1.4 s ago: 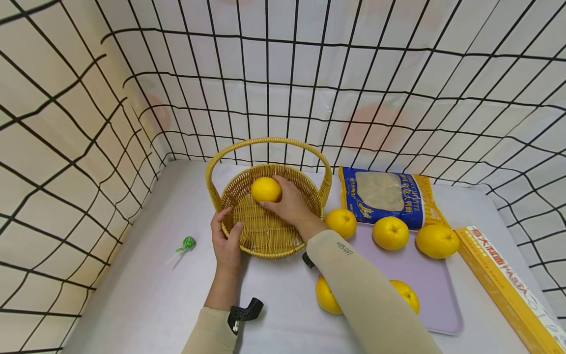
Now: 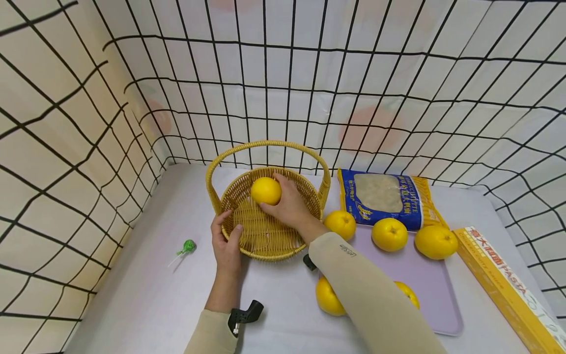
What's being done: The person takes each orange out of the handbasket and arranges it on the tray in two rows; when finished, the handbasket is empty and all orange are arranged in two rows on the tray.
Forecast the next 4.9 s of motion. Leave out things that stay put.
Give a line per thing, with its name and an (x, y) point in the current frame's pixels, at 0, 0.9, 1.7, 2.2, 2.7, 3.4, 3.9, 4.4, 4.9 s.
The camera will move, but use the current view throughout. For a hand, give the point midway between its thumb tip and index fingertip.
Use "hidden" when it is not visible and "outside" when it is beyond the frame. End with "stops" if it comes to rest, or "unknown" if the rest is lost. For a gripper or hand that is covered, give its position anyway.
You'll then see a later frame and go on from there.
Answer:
orange: (265, 192) (257, 193) (253, 213) (268, 224) (289, 227) (326, 240) (367, 234) (399, 243) (441, 250)
right hand: (271, 189) (261, 193) (255, 212) (267, 222) (287, 225) (323, 237) (363, 227) (396, 235) (437, 243)

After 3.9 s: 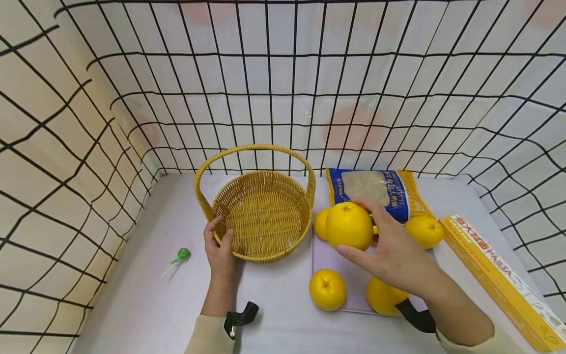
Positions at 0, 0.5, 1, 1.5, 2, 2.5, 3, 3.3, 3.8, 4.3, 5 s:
orange: (349, 227) (382, 234) (425, 239) (438, 262) (441, 287) (444, 293) (449, 298) stops
right hand: (345, 221) (379, 226) (421, 232) (433, 257) (436, 281) (439, 285) (444, 291) (448, 293) stops

